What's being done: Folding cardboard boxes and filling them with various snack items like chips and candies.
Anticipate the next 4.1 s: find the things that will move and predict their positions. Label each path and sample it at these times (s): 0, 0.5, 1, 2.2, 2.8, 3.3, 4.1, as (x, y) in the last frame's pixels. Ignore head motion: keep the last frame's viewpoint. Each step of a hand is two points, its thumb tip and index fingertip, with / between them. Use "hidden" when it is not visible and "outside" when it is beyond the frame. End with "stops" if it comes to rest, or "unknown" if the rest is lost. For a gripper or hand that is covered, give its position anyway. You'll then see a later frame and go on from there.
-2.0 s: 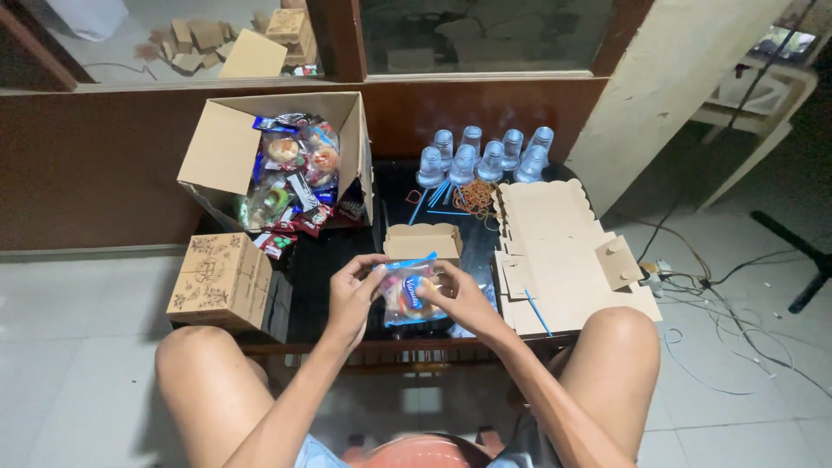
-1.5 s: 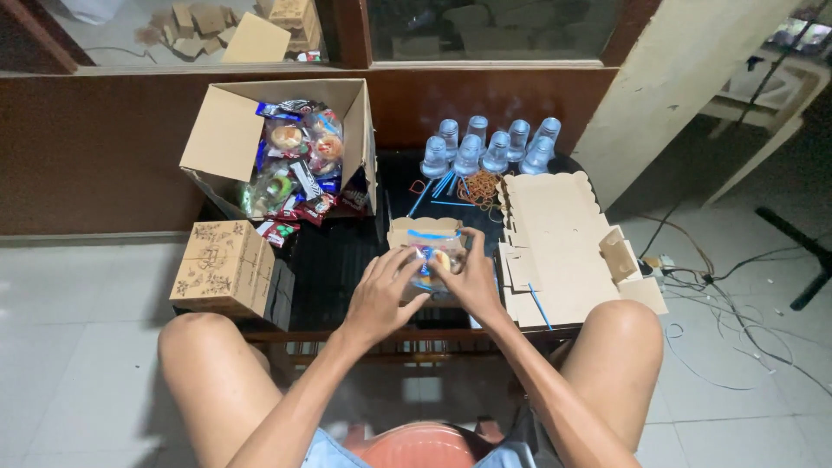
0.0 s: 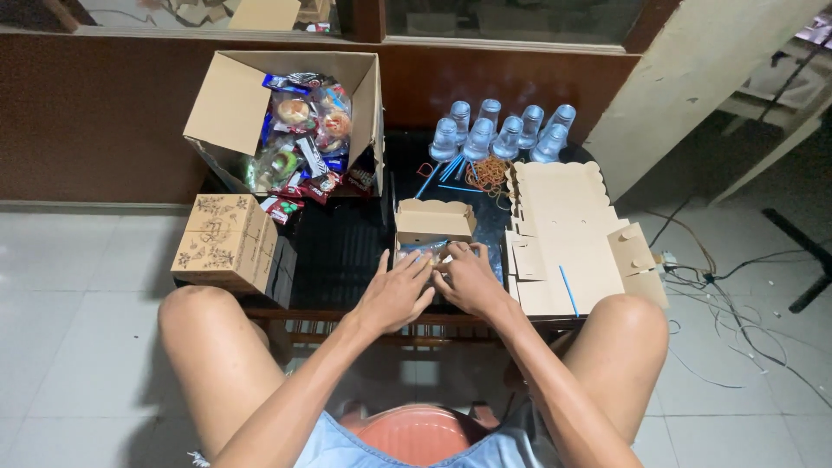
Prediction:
red Pilus snack packet: (281, 208) (281, 208) (281, 208) (281, 208) (281, 208) (281, 208) (302, 223)
left hand: (434, 289)/(432, 268) (434, 293)/(433, 268) (427, 302)/(428, 268) (430, 295)/(426, 263) (324, 213)/(321, 218) (289, 214)/(292, 230) (302, 235)/(300, 239)
right hand: (435, 273)/(437, 276) (433, 273)/(437, 275) (435, 271)/(432, 260) (434, 274)/(426, 261) stops

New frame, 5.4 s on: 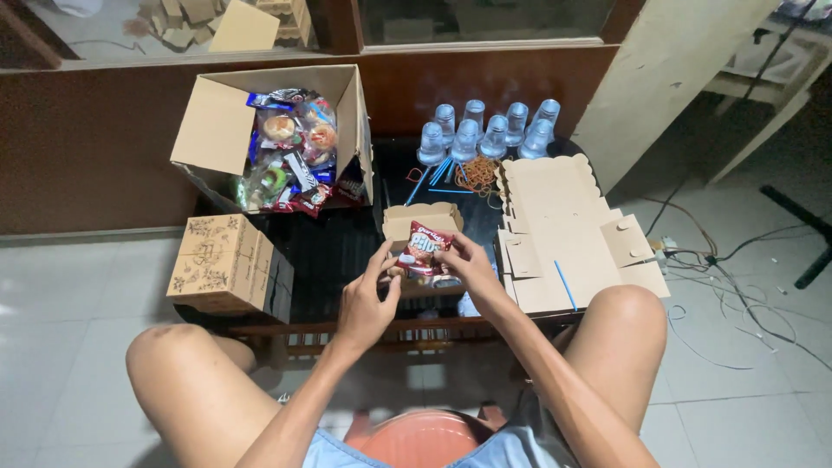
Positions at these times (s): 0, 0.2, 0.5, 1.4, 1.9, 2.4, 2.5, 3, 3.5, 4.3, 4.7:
red Pilus snack packet: (425, 250) (424, 249) (413, 258) (407, 271) (421, 251) (405, 259) (404, 259) (405, 261) (404, 262) (410, 266) (410, 266)
blue straw: (566, 286) (566, 286) (566, 286) (566, 286) (566, 286) (566, 286) (566, 286) (566, 286) (566, 286) (522, 274) (502, 284)
left hand: (397, 281)/(394, 239) (401, 276)/(391, 239) (404, 269)/(400, 258) (405, 265)/(402, 270) (384, 255)/(383, 250) (416, 286)/(411, 255) (421, 292)/(415, 259) (428, 302)/(420, 265) (429, 305)/(421, 271) (429, 301)/(428, 265) (425, 297)/(423, 263)
right hand: (429, 252)/(428, 229) (426, 260)/(426, 230) (414, 275)/(414, 237) (410, 272)/(414, 267) (416, 252)/(432, 228) (421, 261)/(421, 246) (420, 261)/(420, 246) (426, 265)/(420, 247) (431, 274)/(421, 259) (532, 276)/(541, 264) (526, 270)/(532, 270)

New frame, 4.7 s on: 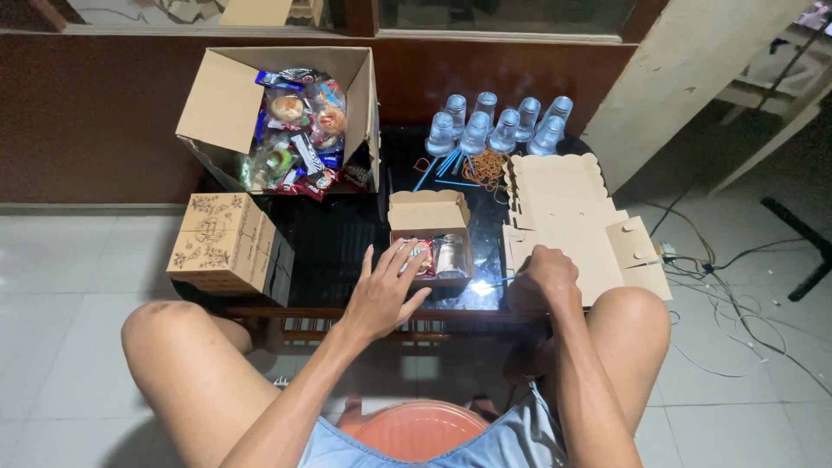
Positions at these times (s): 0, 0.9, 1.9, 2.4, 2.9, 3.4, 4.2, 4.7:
blue straw: (456, 182) (456, 182) (456, 182) (456, 182) (449, 207) (441, 232) (437, 241) (440, 243)
left hand: (428, 288)/(428, 255) (428, 290)/(427, 255) (418, 281)/(417, 247) (415, 279)/(414, 248) (415, 282)/(415, 251) (417, 289)/(418, 265) (411, 278)/(411, 252) (403, 262)/(370, 223)
right hand: (528, 268)/(534, 268) (494, 289)/(496, 278) (488, 224)/(491, 212) (470, 194)/(468, 186) (490, 195)/(495, 196) (448, 255)/(452, 250) (442, 253)/(439, 249) (457, 245)/(480, 218)

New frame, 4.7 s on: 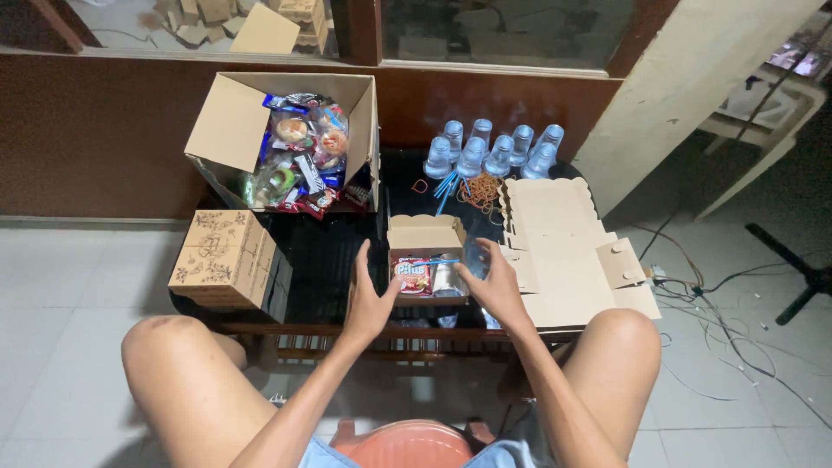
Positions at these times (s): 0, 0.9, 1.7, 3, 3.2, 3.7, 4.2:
left hand: (400, 282)/(369, 244) (383, 258)/(374, 235) (375, 253)/(379, 231) (385, 259)/(401, 251) (387, 258)/(398, 257) (397, 270)/(388, 262) (398, 282)/(378, 273)
right hand: (452, 265)/(475, 240) (457, 222)/(469, 231) (474, 220)/(467, 223) (446, 253)/(447, 254) (447, 255)/(445, 257) (445, 271)/(466, 252) (446, 278)/(472, 264)

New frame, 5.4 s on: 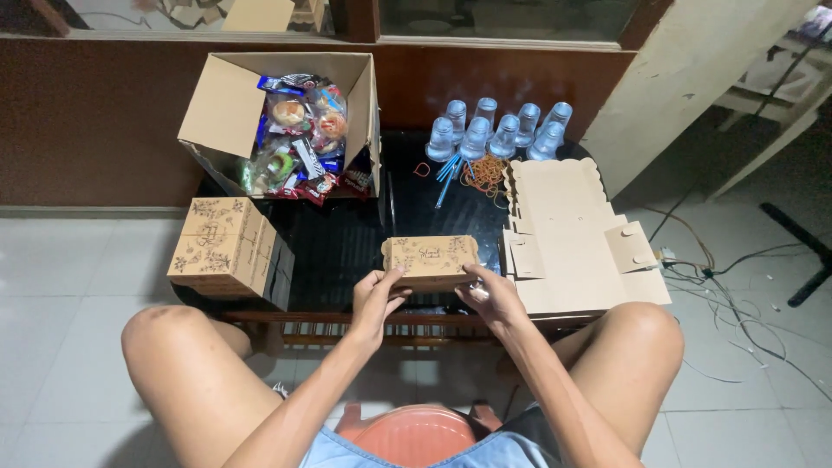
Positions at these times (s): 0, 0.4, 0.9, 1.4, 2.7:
left hand: (405, 269)/(399, 281) (406, 270)/(397, 280) (404, 271)/(395, 278) (405, 274)/(391, 275) (418, 297)/(419, 249)
right hand: (462, 262)/(467, 269) (462, 263)/(469, 271) (461, 266)/(469, 271) (458, 271)/(469, 275) (418, 269)/(422, 239)

